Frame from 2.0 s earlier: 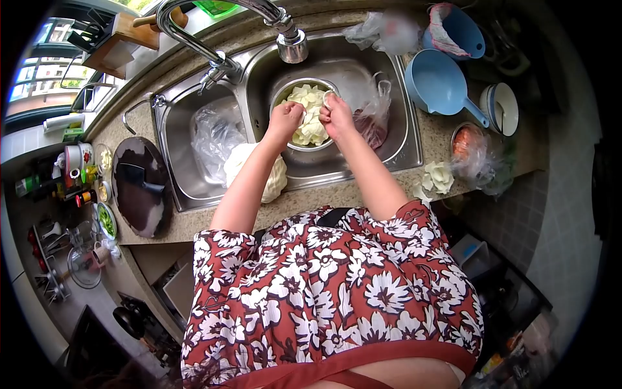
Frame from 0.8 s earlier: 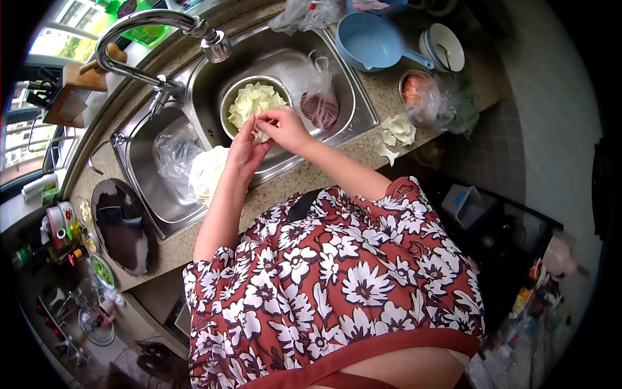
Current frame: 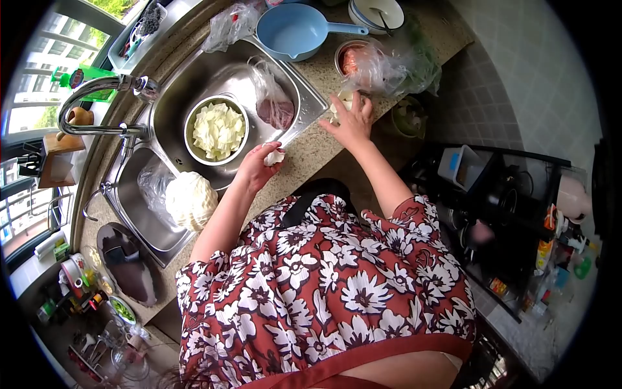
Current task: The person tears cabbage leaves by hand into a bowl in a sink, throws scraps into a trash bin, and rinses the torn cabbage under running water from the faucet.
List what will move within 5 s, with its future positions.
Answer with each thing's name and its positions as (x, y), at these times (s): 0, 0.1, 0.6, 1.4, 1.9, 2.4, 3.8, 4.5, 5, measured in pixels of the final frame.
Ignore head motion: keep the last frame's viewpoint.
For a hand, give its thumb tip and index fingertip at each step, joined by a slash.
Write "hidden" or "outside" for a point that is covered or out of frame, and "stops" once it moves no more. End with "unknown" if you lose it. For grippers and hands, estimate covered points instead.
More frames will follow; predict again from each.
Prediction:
bunch of cabbage scraps: (342, 105) (332, 108) (330, 105) (318, 134) (378, 135) (360, 139) (360, 120) stops
small cabbage stem piece: (274, 158) (268, 159) (286, 152) (302, 138) hidden hidden hidden hidden hidden
left hand: (275, 144)/(276, 145) (268, 146)/(271, 145) (287, 140)/(291, 140) (300, 121)/(308, 125) (375, 132)/(363, 129) (355, 136)/(353, 139) (331, 128)/(333, 128) (337, 113)/(338, 111) (329, 127)/(330, 117)
right hand: (324, 123)/(333, 96) (316, 124)/(323, 101) (328, 115)/(325, 105) (324, 133)/(324, 122) (373, 140)/(374, 132) (354, 142)/(356, 136) (361, 126)/(370, 118) (343, 132)/(351, 125) (349, 141)/(351, 136)

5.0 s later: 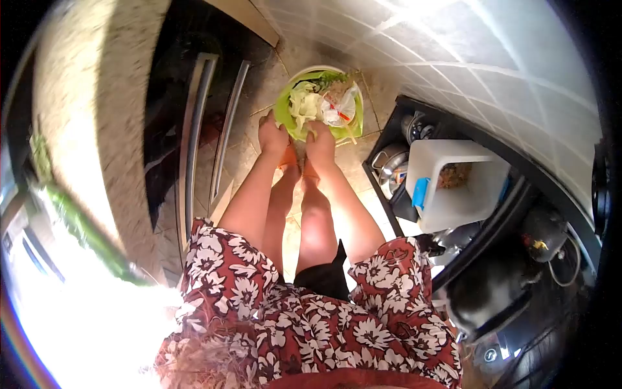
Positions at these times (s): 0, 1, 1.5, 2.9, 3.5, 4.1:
pale cabbage head: (197, 316) (197, 316) (197, 316) (104, 272) (106, 270) (110, 265)
left hand: (279, 125)/(275, 112) (250, 200)/(247, 192) (187, 237)/(182, 232) (127, 222)/(132, 224) (130, 222)/(135, 226) (133, 221)/(138, 226)
right hand: (310, 133)/(310, 123) (293, 123)/(284, 128) (208, 204)/(207, 205) (129, 222)/(125, 217) (131, 225)/(128, 216) (133, 215)/(129, 208)

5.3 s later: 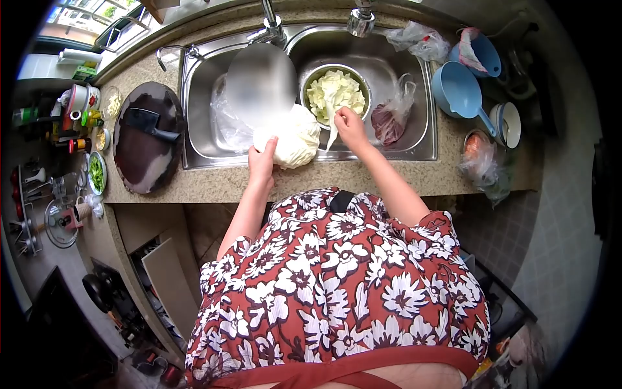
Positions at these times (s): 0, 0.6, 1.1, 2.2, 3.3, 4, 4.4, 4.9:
pale cabbage head: (289, 135) (292, 137) (293, 135) (292, 136) (323, 139) stops
pale cabbage leaf: hidden (311, 117) (326, 107) (353, 123) (348, 113) (352, 121) (360, 127) (361, 131)
left hand: (275, 138)/(272, 137) (279, 139)/(271, 137) (276, 139)/(273, 130) (279, 130)/(265, 121) (345, 119)/(339, 114) (347, 127)/(334, 96) (353, 130)/(351, 102) (344, 131)/(349, 119)
right hand: (337, 116)/(338, 118) (319, 120)/(318, 110) (321, 118)/(320, 113) (351, 122)/(346, 116) (364, 105)/(342, 105) (375, 104)/(357, 103) (363, 113)/(353, 111) (380, 102)/(360, 111)

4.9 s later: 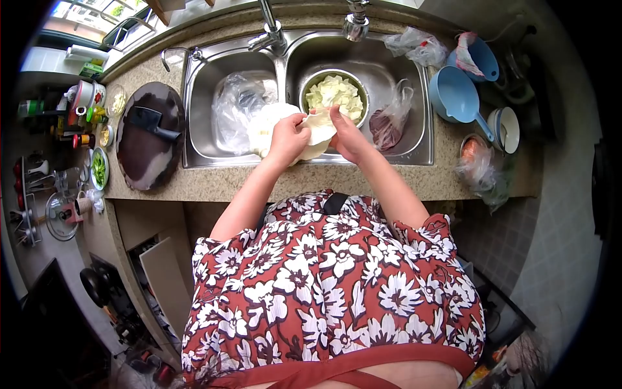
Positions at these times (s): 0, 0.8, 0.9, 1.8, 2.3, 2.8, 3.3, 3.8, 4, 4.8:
pale cabbage leaf: (317, 132) (345, 145) (339, 145) (356, 137) (354, 130) (353, 137) (368, 136) (366, 117) hidden hidden
left hand: (301, 132)/(308, 121) (303, 107)/(304, 105) (305, 106)/(299, 105) (278, 102)/(281, 104) (352, 141)/(352, 142) (353, 147)/(349, 148) (346, 132)/(350, 138) (360, 104)/(348, 96) (351, 103)/(346, 98) (282, 135)/(265, 123)
right hand: (333, 104)/(316, 112) (343, 114)/(332, 118) (328, 117)/(319, 116) (358, 104)/(350, 107) (362, 105)/(357, 102) (349, 134)/(344, 126) (375, 119)/(369, 119) (375, 108)/(371, 104) (354, 117)/(364, 105) (346, 132)/(345, 125)

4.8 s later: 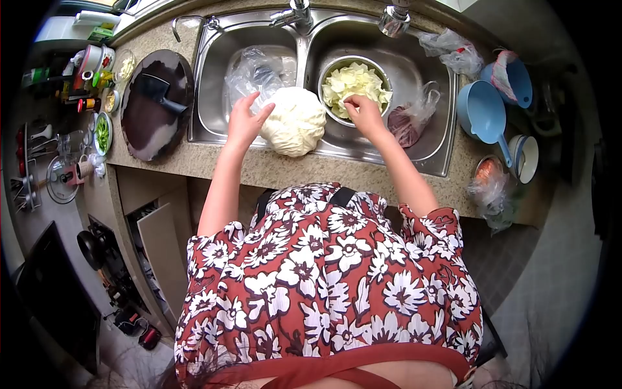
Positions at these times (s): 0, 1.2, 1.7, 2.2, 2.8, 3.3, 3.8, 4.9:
pale cabbage head: (293, 121) (287, 130) (285, 132) (291, 132) (291, 133) (299, 141) stops
broad cabbage leaf: hidden hidden hidden (315, 154) (349, 134) (356, 124) (350, 127) (356, 113)
left hand: (271, 106)/(254, 92) (283, 120)/(265, 117) (282, 122)/(262, 119) (278, 122)/(272, 118) (276, 122)/(276, 124) (270, 107)/(255, 98) (342, 141)/(344, 131) (345, 128)/(344, 123)
right hand: (343, 109)/(344, 102) (299, 126)/(299, 121) (300, 144)/(301, 138) (327, 163)/(326, 162) (360, 140)/(358, 136) (364, 128)/(360, 120) (379, 122)/(381, 93) (369, 107)/(361, 104)

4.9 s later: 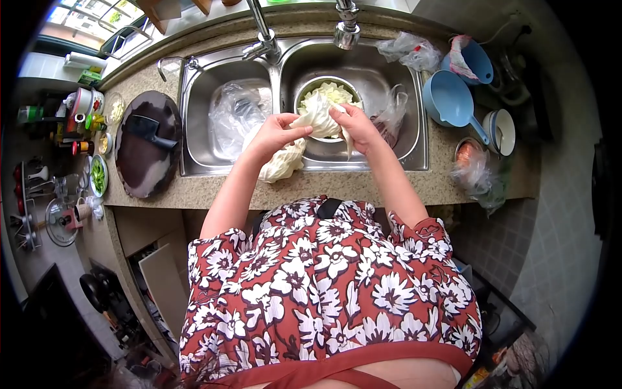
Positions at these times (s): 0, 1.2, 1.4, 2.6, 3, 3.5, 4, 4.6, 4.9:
broad cabbage leaf: (320, 117) (328, 124) (355, 121) (331, 129) (329, 125) (325, 122) (362, 111) hidden hidden
left hand: (312, 131)/(311, 127) (320, 124)/(323, 131) (311, 120)/(315, 126) (325, 140)/(321, 137) (323, 128)/(318, 129) (323, 123)/(318, 120) (324, 107)/(321, 108) (330, 105)/(324, 99) (297, 83)/(295, 82)
right hand: (331, 108)/(324, 109) (346, 97)/(331, 99) (364, 94)/(344, 97) (336, 108)/(328, 106) (364, 92)/(363, 93) (326, 118)/(322, 115) (370, 102)/(365, 107) (327, 114)/(339, 100) (325, 123)/(338, 100)

